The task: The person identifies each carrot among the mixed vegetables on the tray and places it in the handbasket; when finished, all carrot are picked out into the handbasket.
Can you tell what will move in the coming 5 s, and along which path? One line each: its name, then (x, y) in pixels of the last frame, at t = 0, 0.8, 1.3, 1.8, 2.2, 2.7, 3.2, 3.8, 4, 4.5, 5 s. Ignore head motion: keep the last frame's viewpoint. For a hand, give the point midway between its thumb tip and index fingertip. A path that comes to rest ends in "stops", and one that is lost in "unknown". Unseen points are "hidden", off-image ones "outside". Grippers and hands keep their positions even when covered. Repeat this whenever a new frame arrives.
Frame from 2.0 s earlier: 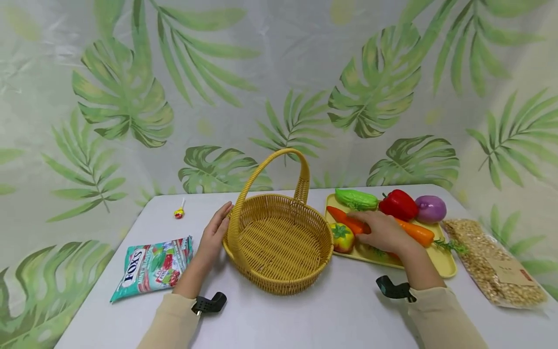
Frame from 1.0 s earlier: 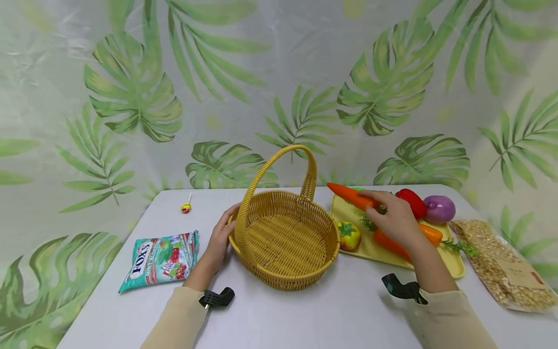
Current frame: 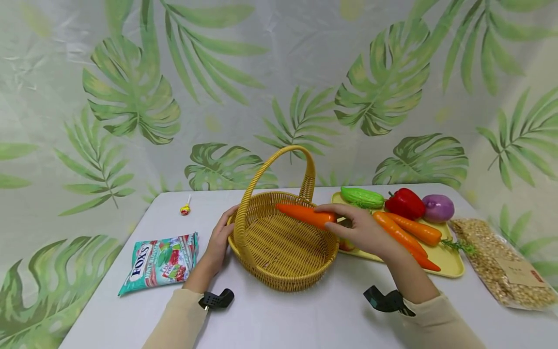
dark orange carrot with leaves: (309, 215) (278, 248) (268, 254) stops
light orange carrot with leaves: (398, 234) (398, 234) (398, 234) (398, 234) (398, 234) (398, 234) (398, 234) (383, 223) (383, 223) (385, 228) (383, 218)
right hand: (322, 219) (291, 246) (282, 252) (288, 237) (304, 220) (336, 208) (362, 207) (377, 213) (380, 215) (381, 222) (376, 211)

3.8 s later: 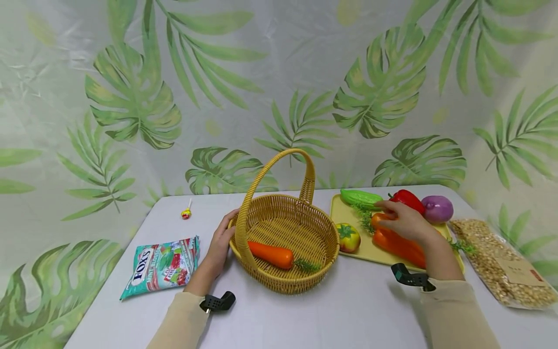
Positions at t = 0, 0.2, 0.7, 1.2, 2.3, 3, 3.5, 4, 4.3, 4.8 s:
light orange carrot with leaves: (382, 222) (382, 223) (384, 228) (383, 218) (332, 218) (294, 225) (282, 239) (283, 247) stops
right hand: (377, 214) (380, 216) (381, 223) (376, 212) (327, 210) (290, 219) (281, 234) (279, 234) (281, 227) (293, 223)

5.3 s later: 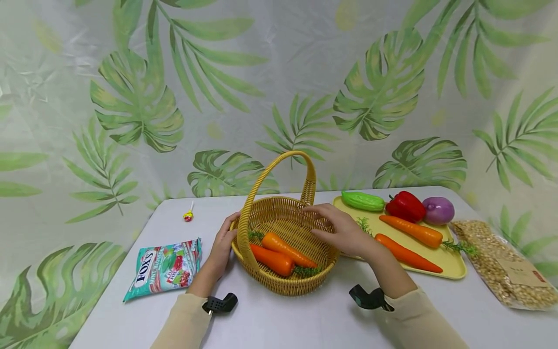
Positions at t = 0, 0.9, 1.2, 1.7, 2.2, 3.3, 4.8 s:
dark orange carrot with leaves: (404, 253) (404, 253) (404, 253) (404, 253) (404, 253) (404, 252) (382, 228)
right hand: (310, 220) (340, 217) (350, 217) (361, 220) (372, 225) (382, 241) (371, 219)

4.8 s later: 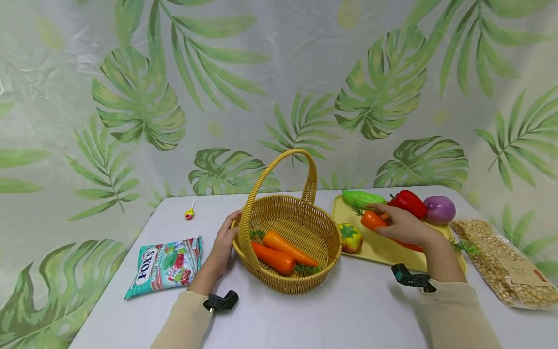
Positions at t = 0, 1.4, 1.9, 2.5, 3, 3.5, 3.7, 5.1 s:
dark orange carrot with leaves: (384, 227) (350, 217) (332, 220) (317, 232) (306, 239) (299, 243) stops
right hand: (372, 218) (347, 216) (332, 223) (320, 231) (310, 243) (307, 243) (309, 239) (345, 218)

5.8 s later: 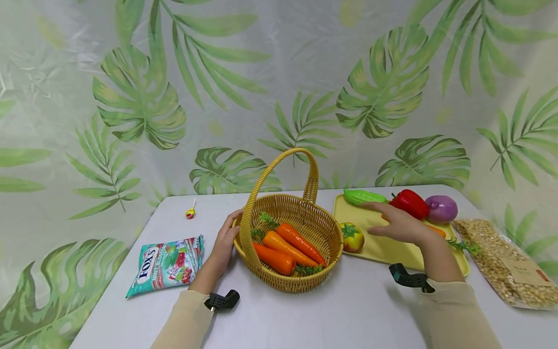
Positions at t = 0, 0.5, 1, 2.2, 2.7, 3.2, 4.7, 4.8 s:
light orange carrot with leaves: (433, 232) (433, 232) (406, 222) (403, 234) (395, 234) (391, 233) (352, 219) (349, 219)
right hand: (367, 217) (381, 217) (392, 218) (393, 230) (389, 232) (385, 231) (353, 218) (351, 220)

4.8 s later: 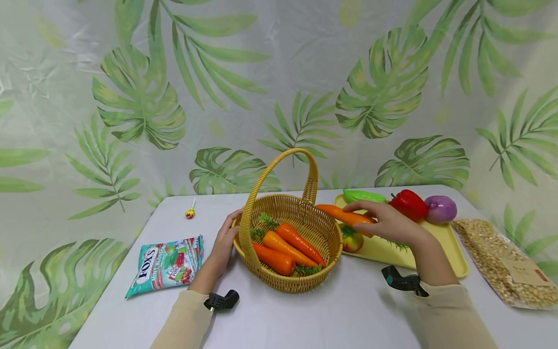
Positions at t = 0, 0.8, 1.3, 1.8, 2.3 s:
light orange carrot with leaves: (349, 219) (336, 222) (311, 231) (301, 230) (302, 230)
right hand: (351, 220) (346, 225) (334, 230) (321, 240) (327, 230)

